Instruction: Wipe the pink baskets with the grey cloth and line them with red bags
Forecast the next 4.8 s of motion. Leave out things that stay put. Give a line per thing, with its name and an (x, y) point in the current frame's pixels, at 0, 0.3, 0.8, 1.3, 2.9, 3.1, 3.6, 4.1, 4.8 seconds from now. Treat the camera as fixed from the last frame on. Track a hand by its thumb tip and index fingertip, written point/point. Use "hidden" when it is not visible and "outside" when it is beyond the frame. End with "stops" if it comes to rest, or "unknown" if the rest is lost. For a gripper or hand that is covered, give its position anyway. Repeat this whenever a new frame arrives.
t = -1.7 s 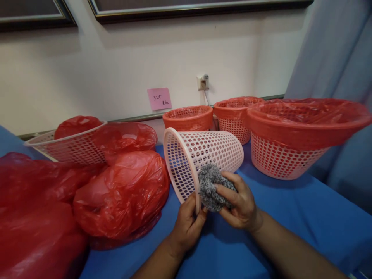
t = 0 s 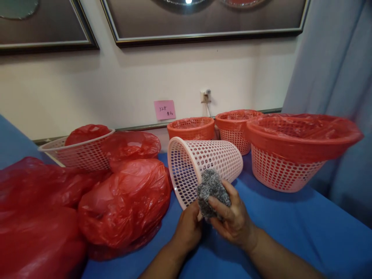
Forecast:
grey cloth: (212, 194) (243, 170) (211, 198) (239, 172) (243, 168) (224, 180) (211, 190) (221, 181) (218, 192)
left hand: (204, 216)/(215, 198) (202, 219)/(218, 196) (209, 213)/(211, 199) (204, 215)/(212, 199) (199, 219)/(210, 200) (200, 218)/(213, 199) (199, 208)/(203, 201) (200, 219)/(211, 198) (207, 224)/(212, 196)
right hand: (217, 208)/(212, 192) (239, 171)/(245, 158) (220, 213)/(211, 199) (236, 174)/(244, 159) (240, 170)/(248, 158) (227, 192)/(229, 171) (223, 200)/(217, 184) (223, 196)/(224, 176) (224, 204)/(221, 186)

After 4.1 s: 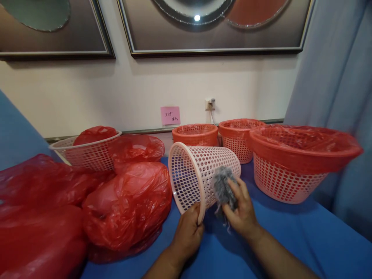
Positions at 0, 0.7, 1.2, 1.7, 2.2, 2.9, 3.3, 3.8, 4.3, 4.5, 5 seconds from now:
grey cloth: (224, 187) (222, 197) (245, 178) (209, 210) (242, 179) (245, 178) (219, 203) (245, 178) (216, 200) (237, 180) (220, 200)
left hand: (202, 225)/(214, 203) (209, 229)/(214, 201) (201, 226)/(216, 203) (208, 219)/(208, 200) (200, 218)/(209, 203) (198, 228)/(215, 204) (206, 225)/(216, 210) (206, 215)/(212, 202) (206, 220)/(217, 203) (205, 219)/(218, 201) (211, 220)/(222, 210)
right hand: (226, 202)/(227, 181) (227, 210)/(225, 191) (241, 179)/(248, 168) (221, 227)/(207, 211) (239, 181)/(246, 167) (242, 177)/(248, 168) (225, 219)/(219, 202) (242, 181)/(246, 169) (222, 214)/(218, 195) (236, 185)/(240, 170) (226, 214)/(223, 195)

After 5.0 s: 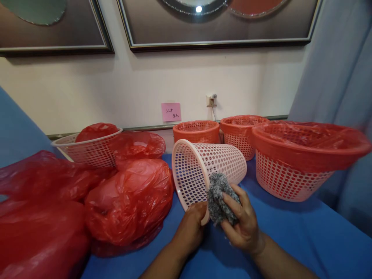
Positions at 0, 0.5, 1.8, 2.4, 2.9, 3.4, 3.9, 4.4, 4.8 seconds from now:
grey cloth: (221, 198) (240, 178) hidden (213, 203) (241, 177) (245, 176) (216, 204) (249, 174) (221, 190)
left hand: (211, 218)/(222, 208) (208, 211)/(214, 201) (208, 213)/(213, 202) (211, 213)/(212, 199) (208, 213)/(213, 200) (204, 213)/(214, 198) (211, 218)/(215, 205) (206, 210)/(212, 199) (208, 216)/(217, 202)
right hand: (226, 212)/(224, 193) (240, 184)/(244, 169) unknown

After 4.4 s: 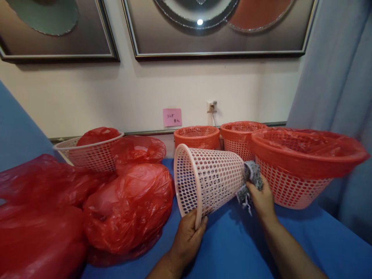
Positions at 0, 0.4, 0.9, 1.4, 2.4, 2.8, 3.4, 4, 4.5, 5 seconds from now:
grey cloth: (250, 180) (222, 196) (247, 182) (216, 210) (244, 184) (224, 196) (247, 181) (227, 190) (226, 191) (248, 180)
left hand: (208, 217)/(213, 206) (209, 223)/(218, 209) (210, 225)/(222, 214) (215, 225)/(215, 210) (205, 223)/(217, 209) (210, 222)/(221, 211) (206, 215)/(210, 205) (206, 222)/(218, 209) (207, 225)/(220, 210) (211, 226)/(224, 215)
right hand: (247, 182)/(252, 173) (226, 213)/(225, 190) (245, 181)/(249, 172) (226, 227)/(217, 209) (241, 185)/(245, 173) (229, 211)/(228, 190) (244, 184)/(251, 172) (232, 203)/(232, 182) (230, 208)/(226, 188) (246, 181)/(252, 170)

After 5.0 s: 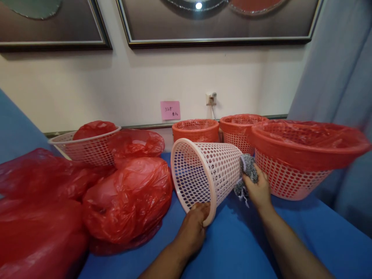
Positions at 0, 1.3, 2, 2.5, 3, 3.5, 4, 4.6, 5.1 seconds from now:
grey cloth: (246, 173) (223, 186) (234, 177) (210, 205) (243, 175) (237, 177) (216, 198) (244, 175) (215, 196)
left hand: (209, 217)/(222, 207) (209, 212)/(216, 203) (208, 215)/(219, 206) (208, 213)/(210, 201) (204, 205)/(208, 195) (206, 207)/(212, 198) (211, 212)/(218, 207) (204, 206)/(209, 197) (209, 213)/(216, 201)
right hand: (245, 174)/(251, 163) (227, 202)/(225, 182) (234, 188)/(237, 170) (221, 220)/(209, 207) (240, 176)/(247, 166) (238, 180)/(242, 167) (223, 212)/(216, 197) (244, 178)/(248, 167) (220, 215)/(211, 202)

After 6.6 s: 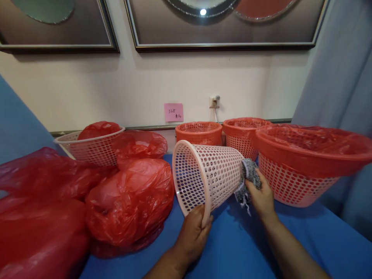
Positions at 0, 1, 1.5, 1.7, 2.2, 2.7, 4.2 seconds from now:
grey cloth: (248, 178) (229, 199) (243, 182) (249, 178) (239, 182) (224, 196) (250, 181)
right hand: (247, 180)/(252, 168) (233, 213)/(229, 197) (244, 189)/(246, 174) (248, 179)/(253, 168) (240, 188)/(242, 173) (230, 211)/(226, 193) (249, 176)/(254, 169)

